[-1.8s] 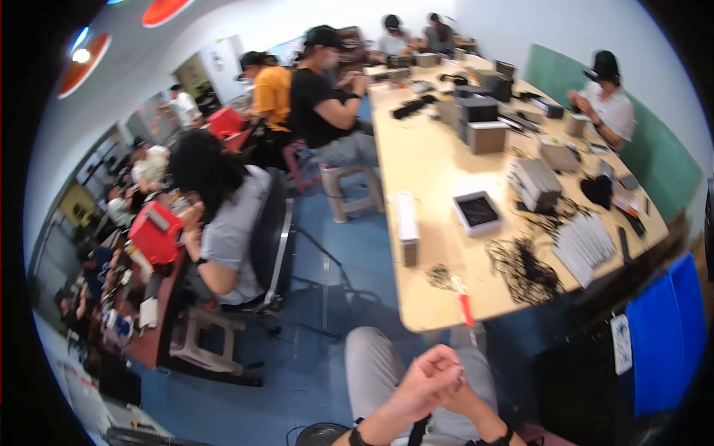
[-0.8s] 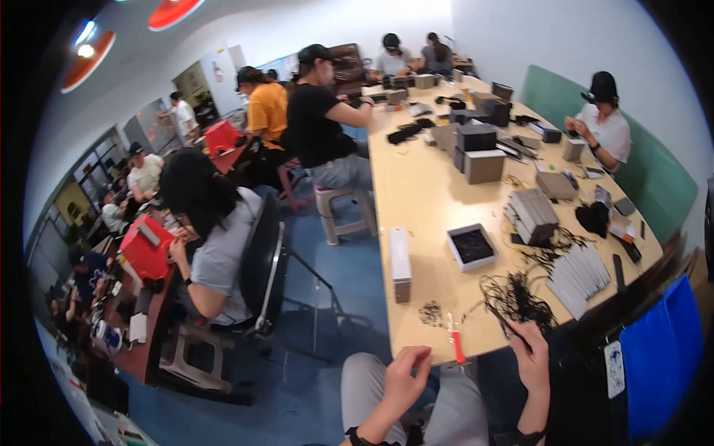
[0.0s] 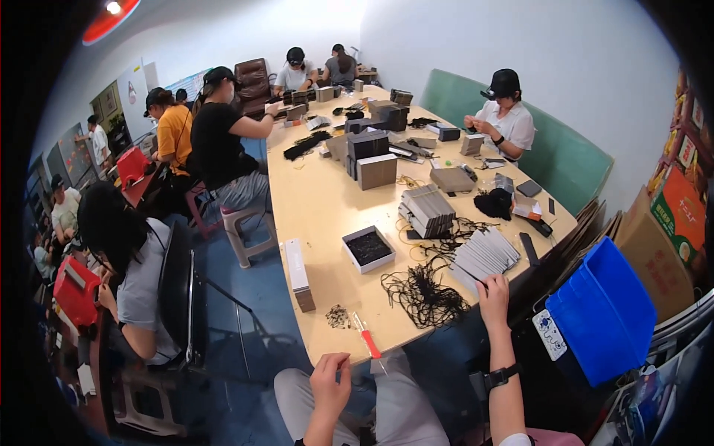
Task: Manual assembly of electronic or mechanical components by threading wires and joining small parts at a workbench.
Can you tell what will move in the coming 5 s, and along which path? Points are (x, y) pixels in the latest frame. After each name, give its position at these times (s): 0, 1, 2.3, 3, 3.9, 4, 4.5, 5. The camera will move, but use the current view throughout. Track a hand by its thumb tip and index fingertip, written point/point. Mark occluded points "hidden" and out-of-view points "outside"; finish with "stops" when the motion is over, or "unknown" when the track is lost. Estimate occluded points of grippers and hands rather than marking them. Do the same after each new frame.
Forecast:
stack of gray hang tags: (488, 256) (487, 250) (488, 245) (479, 242) (483, 246) stops
left hand: (346, 363)/(346, 358) (343, 360)/(344, 357) (345, 359)/(343, 355) (345, 361)/(343, 355) (343, 361)/(344, 359) (343, 361)/(344, 358) (331, 336)/(326, 324) (327, 318)/(324, 315)
right hand: (478, 285)/(483, 283) (480, 276)/(507, 238) (483, 274)/(504, 240) (473, 269)/(491, 227) (476, 271)/(492, 231) (474, 272)/(490, 228) (480, 267)/(493, 227) (448, 271)/(456, 245)

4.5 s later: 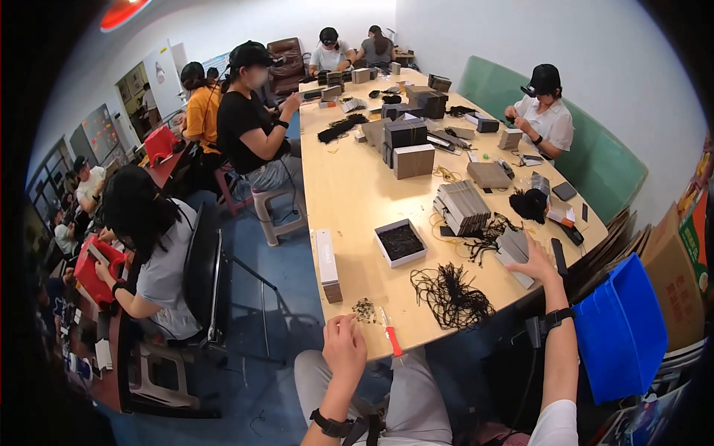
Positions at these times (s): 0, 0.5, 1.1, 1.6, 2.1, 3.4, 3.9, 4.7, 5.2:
black cord loop: hidden hidden hidden (426, 296) (474, 262) (383, 342) (386, 341) (379, 313) (399, 348)
left hand: (357, 327)/(354, 316) (354, 309)/(352, 305) (354, 310)/(349, 309) (367, 324)/(364, 320) (366, 324)/(364, 320) (380, 343)/(374, 337) (383, 343)/(384, 341) (320, 327)/(322, 324) (390, 355)/(394, 351)
right hand: (510, 270)/(527, 229) (479, 272)/(490, 246) (424, 296)/(422, 293) (420, 304)/(421, 298) (473, 250)/(469, 240) (389, 340)/(386, 333) (388, 341)/(391, 339) (441, 300)/(436, 301) (401, 337)/(403, 331)

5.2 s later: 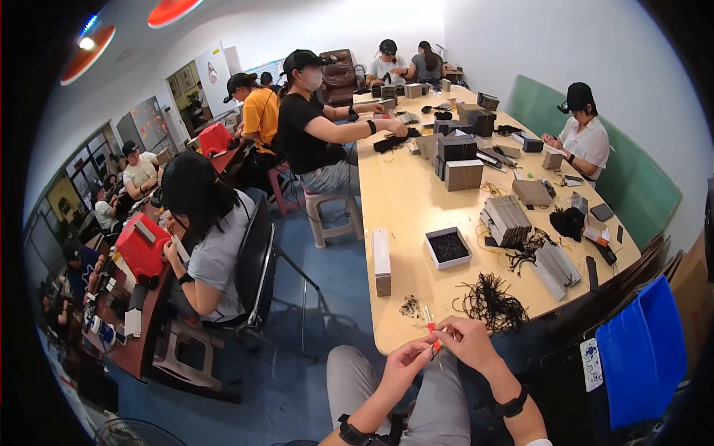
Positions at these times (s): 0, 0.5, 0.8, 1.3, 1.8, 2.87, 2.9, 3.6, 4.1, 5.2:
black cord loop: (435, 345) (435, 365) (437, 371) (440, 371) (436, 358) (437, 358) (437, 358) (444, 363) (453, 350) (449, 349)
left hand: (426, 350)/(430, 348) (427, 367)/(431, 366) (435, 382)/(438, 380) (436, 382)/(439, 381) (429, 365)/(430, 361) (434, 363)/(433, 357) (434, 363)/(434, 358) (440, 365)/(443, 361) (449, 353)/(445, 347) (442, 354)/(443, 350)
right hand: (439, 334)/(440, 329) (443, 369)/(437, 361) (434, 363)/(429, 358) (438, 364)/(436, 363) (439, 364)/(441, 361) (440, 358)/(442, 355) (441, 358)/(442, 355) (447, 358)/(450, 359) (455, 343)/(456, 343) (450, 347)/(451, 348)

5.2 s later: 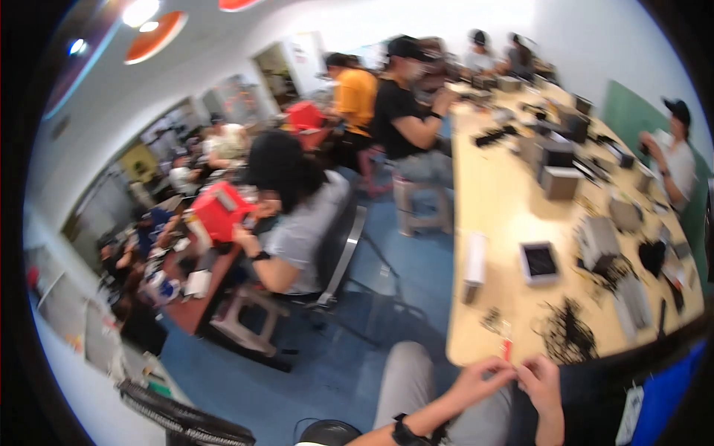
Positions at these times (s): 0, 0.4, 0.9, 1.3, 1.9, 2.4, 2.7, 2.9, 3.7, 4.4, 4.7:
black cord loop: (515, 371) (505, 378) (502, 376) (503, 373) (507, 372) (508, 372) (506, 372) (507, 372) (508, 374) (515, 375) (516, 376)

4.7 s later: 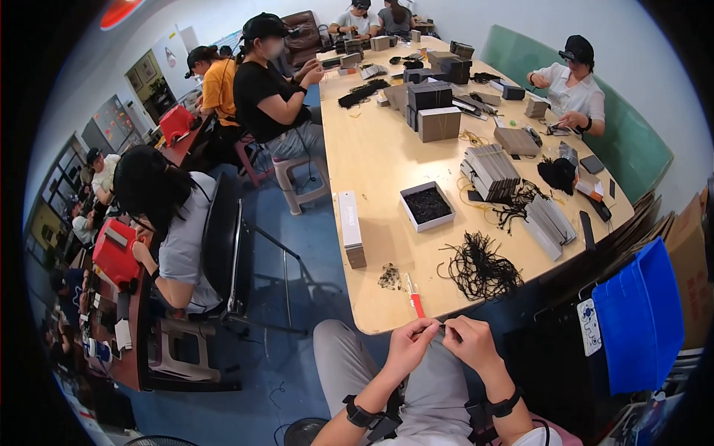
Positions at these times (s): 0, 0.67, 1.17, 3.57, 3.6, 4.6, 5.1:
black cord loop: (443, 326) (441, 322) (442, 331) (495, 350) (495, 350) (446, 347) (442, 347)
gray printed hang tag: hidden hidden hidden (398, 354) (398, 354) (405, 356) (412, 345)
left hand: (434, 327)/(437, 324) (434, 325)/(438, 321) (431, 326)/(433, 320) (404, 344)/(411, 337) (403, 344)/(411, 337) (417, 350)/(417, 342) (417, 345)/(415, 335)
right hand: (448, 331)/(451, 328) (446, 326)/(446, 317) (452, 334)/(450, 330) (497, 344)/(496, 346) (495, 346)/(495, 347) (471, 349)/(470, 350) (445, 350)/(446, 348)

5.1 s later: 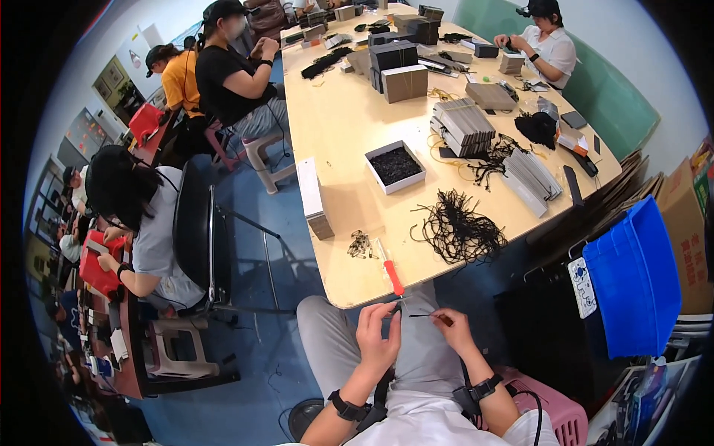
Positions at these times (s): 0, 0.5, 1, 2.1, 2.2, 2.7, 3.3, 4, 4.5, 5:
black cord loop: (428, 316) (420, 332) (418, 333) (423, 335) (424, 336) (425, 340) (410, 348) (389, 309) (493, 182) hidden
gray printed hang tag: (393, 317) (400, 313) (412, 314) (400, 351) (400, 351) (397, 353) (402, 355) (442, 326) (517, 197) (525, 199)
left hand: (398, 316)/(394, 306) (400, 312)/(397, 306) (407, 326)/(406, 323) (413, 346)/(414, 344) (414, 343)/(413, 342) (417, 349)/(419, 342) (403, 343)/(396, 333) (356, 299)/(348, 291) (352, 296)/(347, 282) (359, 279)/(352, 258)
right hand: (432, 319)/(433, 316) (426, 343)/(425, 339) (422, 343)/(421, 339) (433, 343)/(436, 336) (432, 341)/(435, 335) (429, 342)/(435, 332) (408, 359)/(400, 339) (441, 344)/(442, 326) (523, 204)/(527, 197) (452, 224)/(454, 218)

